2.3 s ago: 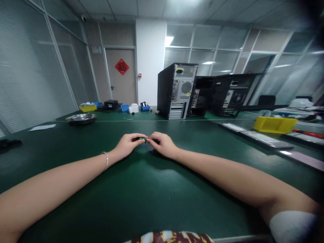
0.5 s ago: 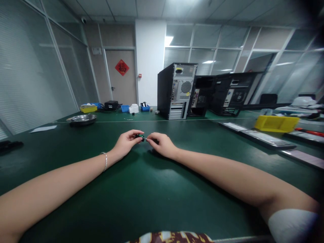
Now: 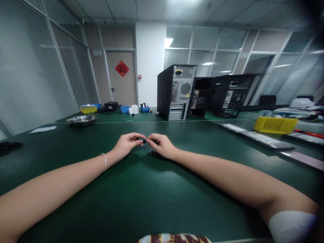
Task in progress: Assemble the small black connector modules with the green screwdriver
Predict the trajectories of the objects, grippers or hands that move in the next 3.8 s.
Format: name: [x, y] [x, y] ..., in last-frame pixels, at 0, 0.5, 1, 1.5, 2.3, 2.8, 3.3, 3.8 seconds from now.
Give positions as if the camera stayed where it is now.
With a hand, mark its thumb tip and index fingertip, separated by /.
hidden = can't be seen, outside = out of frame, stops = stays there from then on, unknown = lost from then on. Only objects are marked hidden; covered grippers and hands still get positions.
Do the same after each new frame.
small black connector module with green board: [142, 140] [142, 151] [139, 151] [142, 147] [143, 143] [143, 143] [141, 142] [139, 141]
left hand: [145, 142]/[145, 138] [146, 149]/[146, 154] [145, 151]/[141, 150] [143, 154]/[145, 144] [145, 151]/[145, 141] [145, 143]/[144, 140] [143, 142]/[143, 138] [142, 143]/[145, 139]
right hand: [147, 142]/[146, 144] [151, 140]/[150, 143] [148, 148]/[147, 146] [146, 153]/[147, 149] [144, 147]/[144, 143] [143, 147]/[142, 143] [147, 138]/[146, 140] [149, 141]/[146, 142]

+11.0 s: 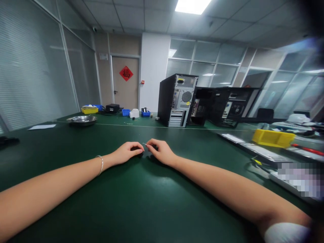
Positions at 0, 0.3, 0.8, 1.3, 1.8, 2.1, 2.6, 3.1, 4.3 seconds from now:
small black connector module with green board: [139, 151] [140, 153] [140, 153] [143, 146] [142, 147] [143, 147] [140, 144] stops
left hand: [143, 150]/[144, 151] [143, 150]/[146, 152] [144, 158]/[143, 152] [145, 153]/[143, 143] [146, 154]/[143, 145] [146, 149]/[143, 144] [141, 144]/[144, 141] [141, 145]/[144, 142] [143, 143]/[144, 141]
right hand: [147, 146]/[146, 148] [147, 146]/[145, 148] [146, 156]/[143, 149] [147, 148]/[147, 142] [144, 150]/[144, 144] [144, 148]/[144, 144] [147, 144]/[145, 143] stops

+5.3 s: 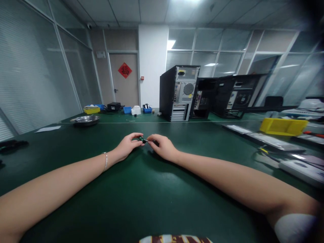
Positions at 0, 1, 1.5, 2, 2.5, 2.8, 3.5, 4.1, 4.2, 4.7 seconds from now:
small black connector module with green board: [143, 140] [143, 141] [144, 142] [145, 149] [146, 151] [145, 149] [146, 143] [146, 142] [146, 142] [143, 141]
left hand: [144, 142]/[144, 136] [145, 143]/[145, 139] [146, 142]/[145, 139] [148, 150]/[150, 152] [147, 143]/[149, 147] [150, 156]/[147, 147] [147, 150]/[146, 141] [150, 150]/[147, 141] [149, 148]/[146, 140] [145, 142]/[146, 139]
right hand: [150, 142]/[146, 142] [150, 143]/[146, 144] [149, 143]/[146, 144] [150, 139]/[149, 142] [150, 141]/[148, 143] [151, 151]/[147, 145] [149, 144]/[149, 136] [147, 145]/[148, 137] [148, 145]/[147, 138] [147, 142]/[147, 138]

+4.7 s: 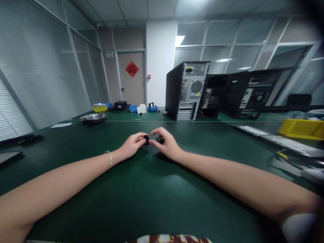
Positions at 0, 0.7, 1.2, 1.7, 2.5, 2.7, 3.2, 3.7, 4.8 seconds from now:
right hand: [151, 140]/[151, 136] [152, 139]/[151, 143] [152, 140]/[151, 143] [152, 141]/[151, 144] [152, 142]/[150, 146] [151, 142]/[150, 146] [150, 140]/[148, 143] [150, 140]/[147, 142] [151, 141]/[150, 146]

